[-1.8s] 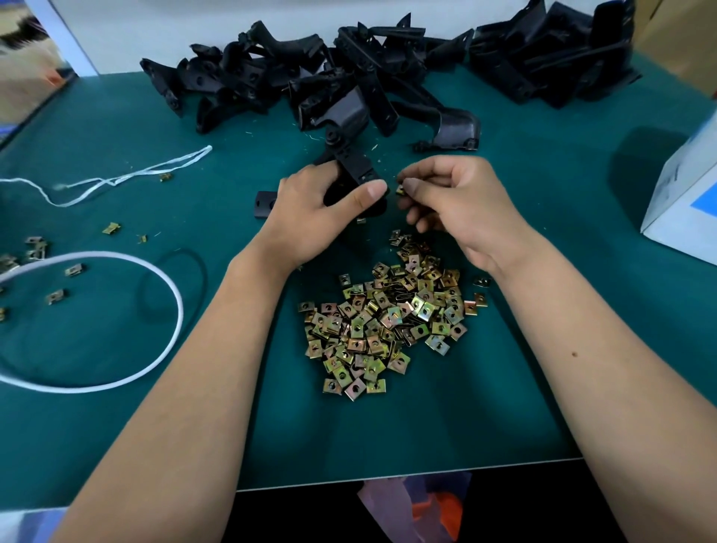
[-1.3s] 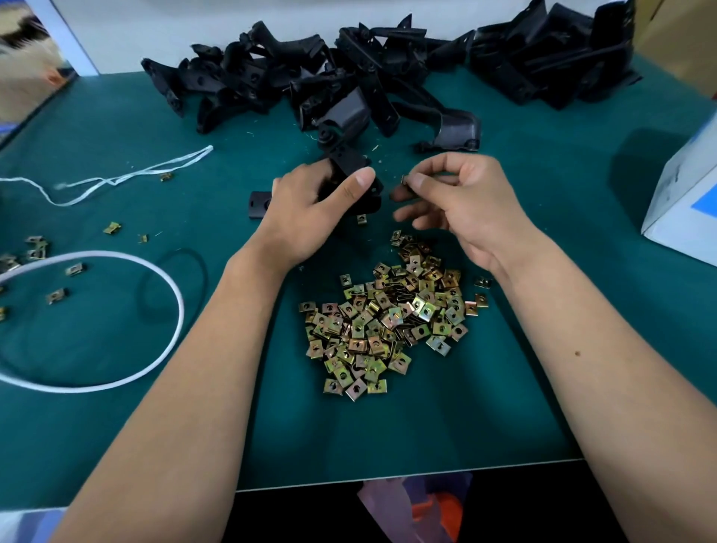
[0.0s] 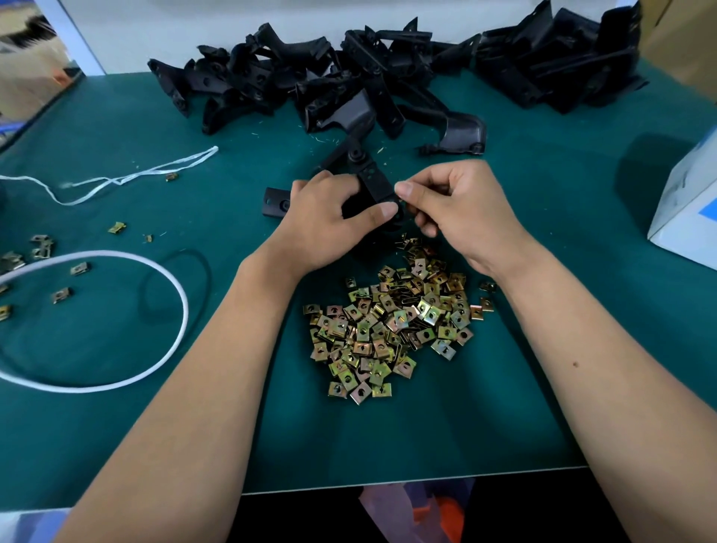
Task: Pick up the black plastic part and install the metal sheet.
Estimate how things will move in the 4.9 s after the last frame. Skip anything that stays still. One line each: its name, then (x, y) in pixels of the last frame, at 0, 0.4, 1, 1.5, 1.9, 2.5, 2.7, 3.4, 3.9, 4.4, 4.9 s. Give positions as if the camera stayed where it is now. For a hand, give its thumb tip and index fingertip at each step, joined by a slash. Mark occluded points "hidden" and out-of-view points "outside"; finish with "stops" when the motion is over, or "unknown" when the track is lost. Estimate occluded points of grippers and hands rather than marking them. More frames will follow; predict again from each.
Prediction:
left hand: (392, 197)/(369, 207) (391, 194)/(361, 215) (398, 208)/(366, 203) (398, 203)/(363, 205) (397, 204)/(363, 208) (414, 217)/(369, 206) (411, 220)/(370, 207) (413, 223)/(369, 219) (416, 216)/(374, 204) (415, 214)/(364, 215) (405, 207)/(360, 208)
right hand: (398, 187)/(397, 198) (404, 179)/(403, 195) (400, 183)/(404, 198) (398, 181)/(405, 197) (397, 186)/(402, 201) (405, 188)/(400, 194) (403, 191)/(398, 196) (400, 198)/(405, 207) (401, 185)/(396, 199) (405, 167)/(424, 214) (395, 174)/(416, 217)

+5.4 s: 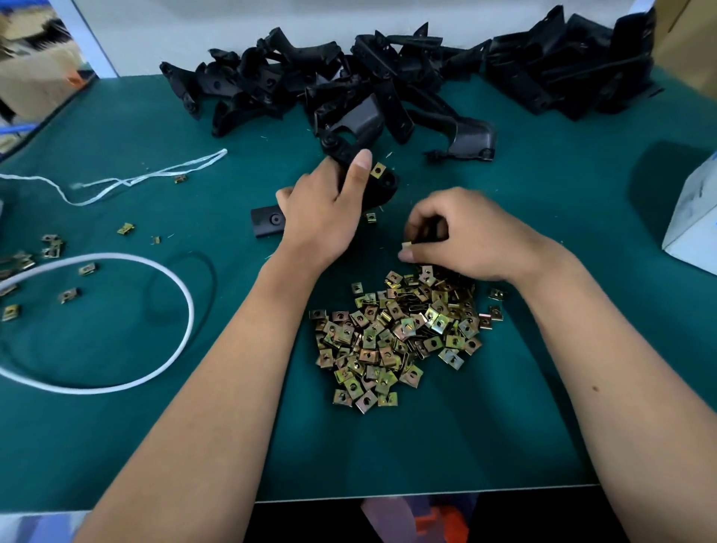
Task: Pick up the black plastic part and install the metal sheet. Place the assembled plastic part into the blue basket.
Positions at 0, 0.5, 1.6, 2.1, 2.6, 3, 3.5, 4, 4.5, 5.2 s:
black plastic bracket: (372, 186) (380, 198) (378, 213) (394, 223) (398, 223) (399, 226) (404, 229) (400, 223) outside outside
brass metal clip: (379, 170) (394, 190) (393, 206) (415, 220) (417, 219) (419, 222) (423, 224) hidden hidden hidden
brass metal clip: (407, 246) (412, 193) (427, 207) (416, 184) (421, 175) (422, 183) (411, 189) (405, 184) (661, 397) outside
left hand: (358, 147)/(349, 193) (363, 170)/(346, 204) (379, 184)/(364, 183) (396, 198)/(397, 175) (398, 194)/(402, 170) (404, 198)/(401, 178) (405, 200)/(398, 147) (408, 186)/(390, 155) outside outside
right hand: (398, 257)/(411, 247) (412, 196)/(403, 193) (428, 201)/(431, 200) (422, 181)/(417, 173) (428, 171)/(427, 172) (428, 167)/(426, 190) (413, 169)/(417, 194) (417, 210)/(398, 196) outside outside

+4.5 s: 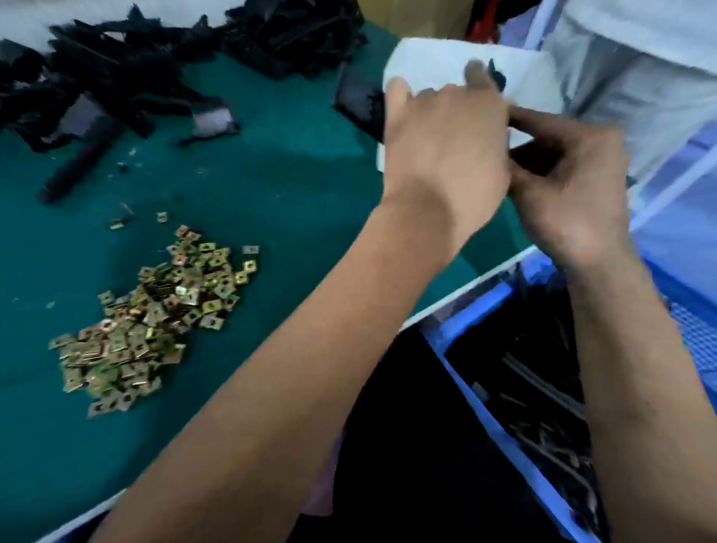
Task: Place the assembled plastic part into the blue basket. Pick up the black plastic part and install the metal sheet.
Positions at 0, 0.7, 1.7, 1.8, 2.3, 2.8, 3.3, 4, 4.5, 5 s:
black plastic bracket: (375, 112) (630, 373) hidden hidden hidden hidden hidden hidden hidden hidden
black plastic bracket: (85, 121) (85, 121) (85, 121) (77, 123) (7, 170) (39, 159) (89, 201) (101, 224) (110, 217) (130, 207)
brass metal clip: (405, 281) (690, 392) hidden hidden hidden hidden hidden hidden hidden hidden
brass metal clip: hidden hidden hidden hidden hidden hidden hidden hidden (137, 187) (124, 180)
left hand: (488, 129)/(466, 83) (601, 409)/(607, 373) outside/(4, 185) outside/(11, 185) outside (10, 198)/outside (123, 209)/(108, 192) (95, 205)/(66, 200) (99, 201)/(70, 169) (127, 205)/(105, 172)
right hand: (497, 153)/(480, 120) (679, 398)/(697, 407) (111, 193)/(48, 146) (105, 187)/(66, 161) (98, 210)/(22, 173) (172, 219)/(178, 208) (141, 173)/(141, 172) (125, 181)/(125, 185) (144, 184)/(125, 180) (133, 180)/(118, 167)

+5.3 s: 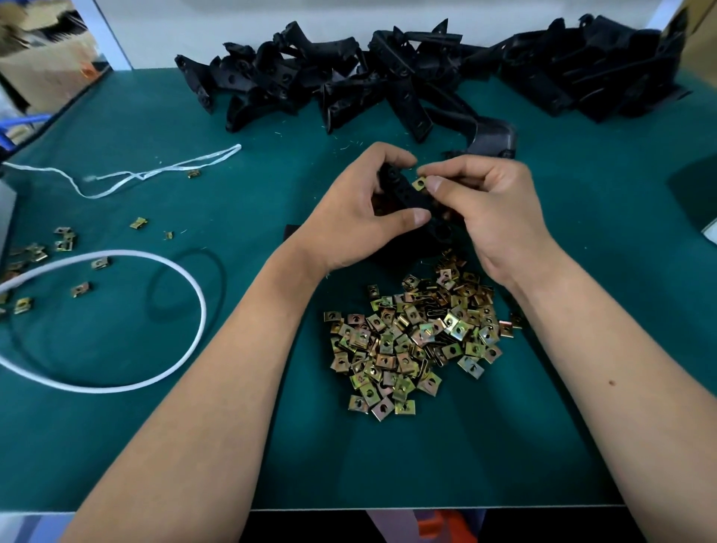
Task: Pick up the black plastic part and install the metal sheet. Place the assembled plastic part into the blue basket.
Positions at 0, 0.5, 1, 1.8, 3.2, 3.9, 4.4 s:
black plastic bracket: (408, 210) (411, 209) (409, 210) (411, 218) (370, 206) (386, 211) (387, 212)
brass metal clip: (419, 184) (418, 185) (410, 181) (406, 188) (356, 177) (373, 181) (378, 183)
left hand: (422, 215)/(407, 171) (426, 213)/(412, 167) (425, 209)/(413, 169) (423, 206)/(407, 175) (399, 216)/(357, 178) (413, 227)/(372, 183) (414, 230)/(373, 184)
right hand: (428, 183)/(420, 169) (426, 185)/(418, 173) (417, 174)/(409, 173) (422, 176)/(406, 186) (424, 190)/(414, 179) (416, 192)/(415, 185) (412, 197)/(411, 188)

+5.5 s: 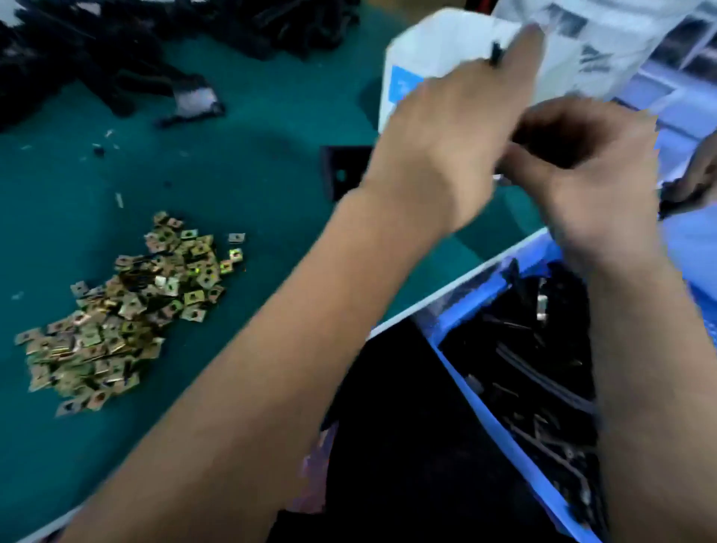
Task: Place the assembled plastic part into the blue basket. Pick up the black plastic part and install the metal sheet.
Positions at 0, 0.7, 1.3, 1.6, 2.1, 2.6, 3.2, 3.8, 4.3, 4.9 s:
black plastic bracket: (364, 170) (645, 348) hidden hidden hidden hidden hidden hidden hidden hidden
black plastic bracket: (190, 99) (190, 99) (190, 99) (172, 97) (99, 153) (45, 173) (73, 182) (69, 174) (71, 176) (90, 182)
brass metal clip: hidden hidden hidden hidden hidden hidden (110, 134) (107, 150) (102, 151) (105, 161)
left hand: (473, 143)/(509, 52) (632, 333)/(652, 319) (124, 132)/(114, 119) (6, 165)/outside (86, 135)/(94, 140) (32, 159)/(12, 143) (65, 155)/(26, 138) (71, 157)/(17, 149) (76, 155)/(22, 149) (91, 156)/(32, 156)
right hand: (484, 150)/(501, 140) (669, 333)/(679, 346) (218, 151)/(219, 146) (157, 130)/(168, 86) (78, 112)/(95, 122) (169, 226)/(166, 220) (117, 135)/(117, 143) (105, 144)/(107, 144) (102, 150)/(109, 149) (106, 153)/(111, 165)

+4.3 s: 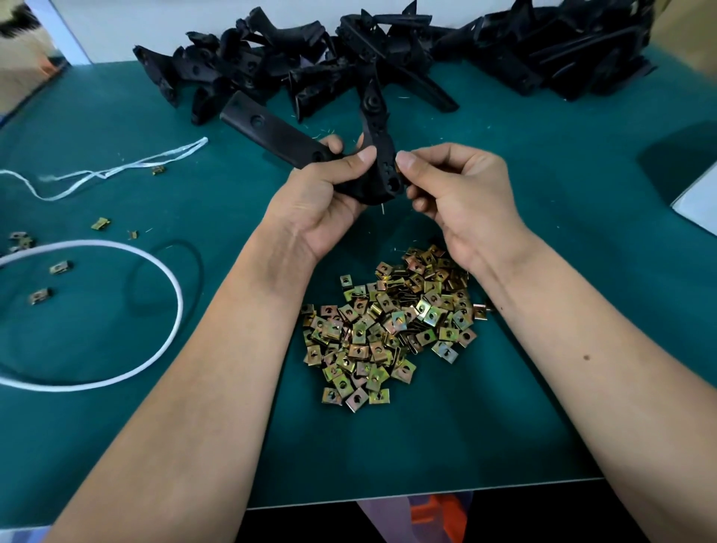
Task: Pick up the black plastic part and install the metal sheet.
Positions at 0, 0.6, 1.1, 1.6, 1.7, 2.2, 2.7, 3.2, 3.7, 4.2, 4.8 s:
black plastic bracket: (365, 181) (374, 189) (322, 176) (330, 181) (330, 181) (329, 182) (329, 186) (338, 194) (345, 214) (364, 215) (341, 204)
brass metal clip: (398, 166) (394, 175) (348, 172) (357, 181) (358, 179) (357, 179) (358, 183) (367, 197) (371, 199) (376, 202) (355, 203)
brass metal clip: hidden hidden hidden (395, 189) (398, 182) (393, 211) (394, 202) (405, 187) (407, 168) (409, 182) (412, 169)
left hand: (377, 164)/(346, 152) (385, 167)/(350, 159) (333, 136)/(307, 145) (342, 137)/(335, 134) (344, 136)/(336, 136) (344, 136)/(330, 140) (349, 141)/(338, 143) (366, 150)/(360, 154) (346, 143)/(263, 103) (383, 174)/(386, 162) (312, 212)/(336, 170)
right hand: (397, 165)/(405, 166) (397, 168)/(399, 180) (376, 263)/(377, 253) (397, 187)/(390, 179) (401, 178)/(393, 174) (397, 209)/(390, 204) (403, 200)/(383, 194) (400, 195)/(393, 182) (414, 167)/(414, 159) (412, 177)/(413, 169) (420, 178)/(413, 163)

